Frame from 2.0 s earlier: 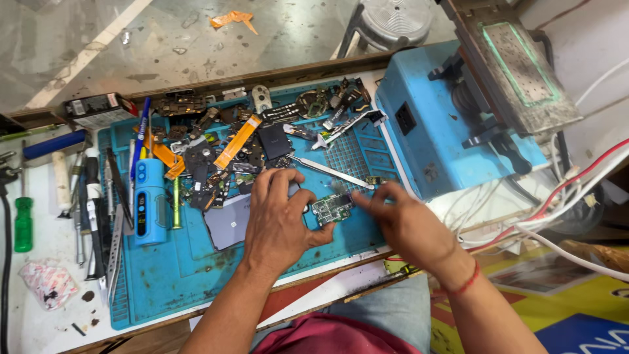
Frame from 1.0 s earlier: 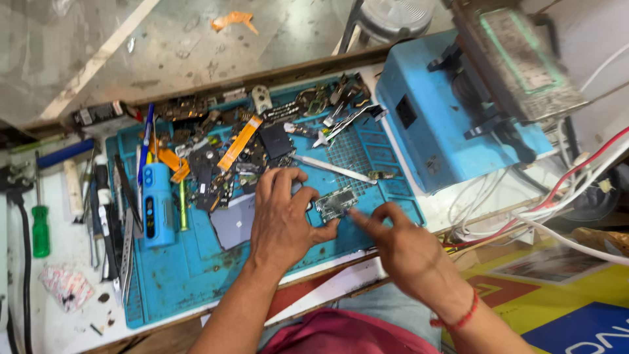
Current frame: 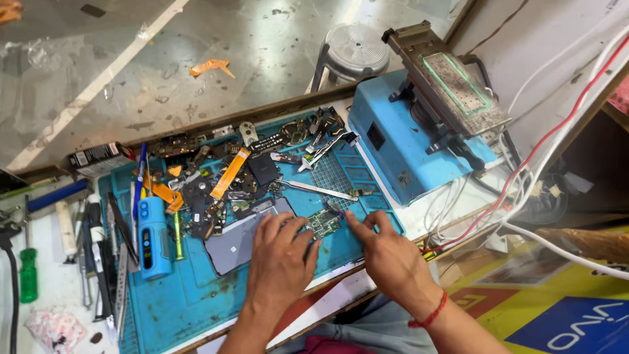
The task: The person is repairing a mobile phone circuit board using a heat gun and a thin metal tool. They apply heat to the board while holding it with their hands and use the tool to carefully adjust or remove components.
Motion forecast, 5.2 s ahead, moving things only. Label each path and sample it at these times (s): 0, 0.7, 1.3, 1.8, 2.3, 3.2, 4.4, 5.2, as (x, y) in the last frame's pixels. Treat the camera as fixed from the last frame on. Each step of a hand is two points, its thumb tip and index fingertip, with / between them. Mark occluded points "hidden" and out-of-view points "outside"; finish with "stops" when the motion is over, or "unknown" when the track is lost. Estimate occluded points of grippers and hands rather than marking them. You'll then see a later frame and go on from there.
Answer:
small green phone circuit board: (323, 223) (326, 225) (325, 223) (330, 220) (328, 224) (326, 226) (334, 231) (329, 227)
purple-handled toothbrush: (343, 213) (346, 217) (330, 237) (341, 231) (338, 237) (334, 232) (333, 219) (353, 217)
left hand: (318, 244)/(311, 236) (320, 249)/(309, 226) (321, 259)/(319, 243) (328, 247)/(314, 220) (327, 250)/(313, 217) (327, 251)/(312, 223) (327, 250)/(321, 233) (344, 273)/(324, 241)
right hand: (373, 245)/(349, 214) (375, 253)/(353, 219) (369, 270)/(331, 237) (372, 260)/(342, 233) (375, 268)/(339, 234) (374, 262)/(336, 230) (371, 234)/(339, 218) (388, 228)/(356, 213)

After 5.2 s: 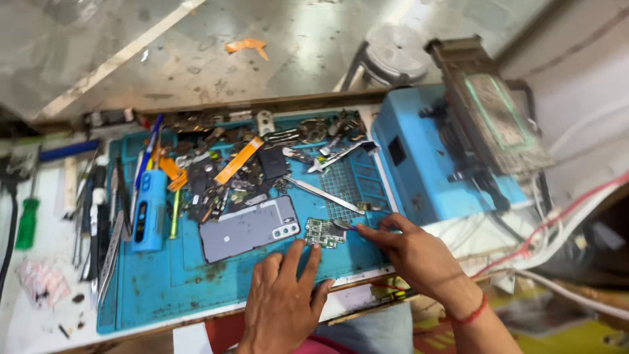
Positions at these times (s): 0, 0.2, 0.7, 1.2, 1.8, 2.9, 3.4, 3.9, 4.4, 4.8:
purple-handled toothbrush: (352, 227) (320, 221) (345, 225) (353, 233) (323, 253) (342, 238) (333, 247) (338, 244) (334, 246) (342, 236)
left hand: (331, 282)/(317, 246) (331, 283)/(313, 245) (331, 281)/(314, 244) (320, 259)/(310, 228) (323, 258)/(303, 230) (314, 270)/(312, 256) (316, 268)/(313, 254) (317, 262)/(305, 233) stops
right hand: (385, 247)/(355, 224) (361, 244)/(330, 225) (374, 249)/(349, 222) (375, 275)/(362, 235) (350, 294)/(329, 255) (367, 280)/(346, 238) (362, 287)/(335, 247) (367, 285)/(344, 242) (363, 289)/(339, 247) (369, 274)/(349, 233)

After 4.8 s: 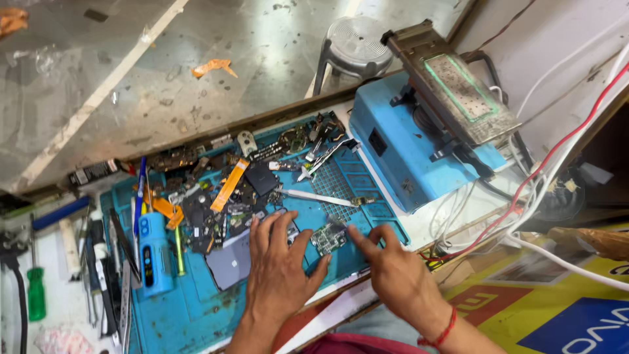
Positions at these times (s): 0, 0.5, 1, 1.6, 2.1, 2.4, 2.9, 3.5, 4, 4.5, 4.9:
purple-handled toothbrush: (346, 229) (350, 226) hidden hidden hidden (348, 227) (348, 227) (338, 250) (337, 248) (337, 246) (350, 227)
left hand: (328, 259)/(310, 232) (327, 260)/(309, 233) (329, 259)/(309, 231) (326, 258)/(309, 231) (328, 258)/(310, 231) (328, 261)/(309, 233) (328, 261)/(310, 233) (329, 260)/(311, 231) (330, 258)/(308, 230) (326, 280)/(313, 277) (314, 277)/(301, 269)
right hand: (380, 260)/(352, 225) (384, 261)/(354, 224) (388, 266)/(356, 233) (375, 281)/(339, 253) (382, 275)/(343, 243) (383, 263)/(354, 226) (381, 261)/(356, 228) (377, 277)/(340, 244) (380, 273)/(342, 240) (373, 277)/(340, 246) (383, 258)/(358, 228)

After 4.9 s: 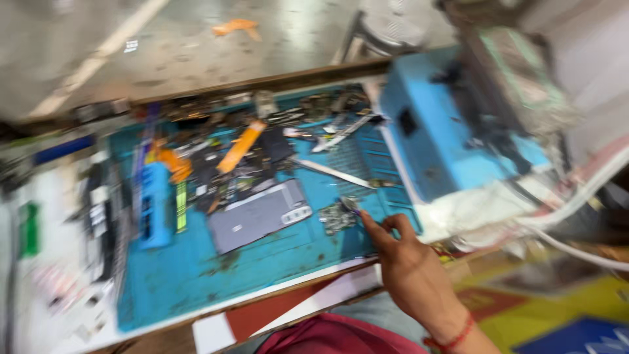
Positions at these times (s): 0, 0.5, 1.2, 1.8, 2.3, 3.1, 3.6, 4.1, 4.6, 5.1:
purple-handled toothbrush: (357, 211) (352, 214) (347, 238) (352, 214) (344, 214) (351, 214) (355, 214) (359, 214) (362, 214) (357, 221)
left hand: (313, 256)/(301, 246) (323, 254)/(312, 236) (331, 251)/(318, 212) (329, 247)/(321, 217) (329, 248)/(319, 225) (333, 247)/(321, 227) (332, 246)/(321, 218) (330, 246)/(322, 221) (330, 246)/(322, 236) (332, 245)/(321, 235)
right hand: (386, 248)/(365, 214) (378, 251)/(357, 216) (376, 276)/(347, 238) (379, 253)/(358, 219) (374, 255)/(352, 213) (399, 259)/(372, 219) (387, 252)/(362, 215) (382, 252)/(359, 216) (395, 254)/(371, 213) (388, 266)/(364, 229)

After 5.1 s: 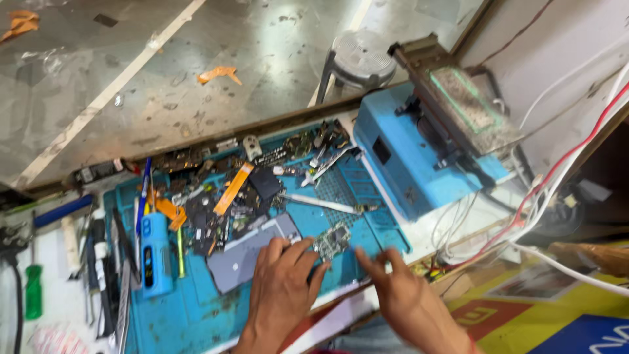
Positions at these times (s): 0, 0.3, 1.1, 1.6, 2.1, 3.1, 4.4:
purple-handled toothbrush: (350, 240) (348, 245) (322, 269) (309, 271) (291, 264) (307, 273) (296, 271)
left hand: (328, 267)/(317, 258) (328, 272)/(320, 263) (306, 305)/(309, 274) (292, 310)/(303, 271) (277, 298)/(284, 264) (292, 316)/(294, 276) (282, 318)/(285, 277)
right hand: (384, 280)/(357, 247) (360, 271)/(353, 237) (337, 246)/(331, 228) (345, 252)/(329, 221) (344, 248)/(335, 220) (344, 248)/(332, 218) (340, 245)/(333, 217)

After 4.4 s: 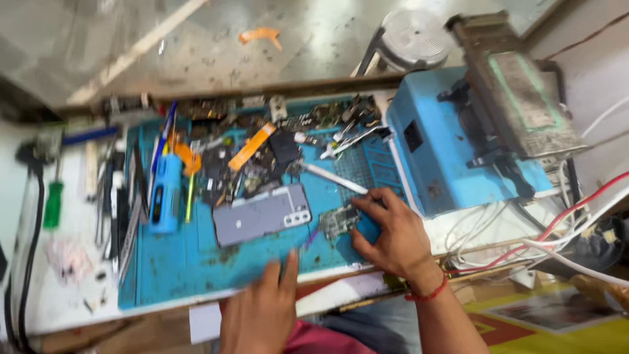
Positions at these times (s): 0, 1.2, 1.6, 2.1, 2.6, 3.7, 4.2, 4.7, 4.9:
small green phone circuit board: (339, 220) (339, 215) (340, 215) (339, 217) (341, 219) (337, 207) (345, 230) stops
purple-handled toothbrush: (305, 246) (327, 237) (315, 235) (316, 244) (325, 235) (316, 245) (332, 254) (309, 249) (317, 265)
left hand: (281, 287)/(292, 248) (298, 276)/(309, 243) (288, 278)/(301, 239) (291, 283)/(302, 244) (300, 277)/(311, 236) (292, 281)/(305, 246) (306, 288)/(318, 255) (288, 289)/(298, 250) (295, 296)/(303, 264)
right hand: (355, 231)/(355, 201) (357, 227)/(355, 198) (357, 229)/(355, 198) (355, 230)/(356, 200) (355, 232)/(356, 201) (353, 226)/(359, 206) (362, 245)/(366, 222) stops

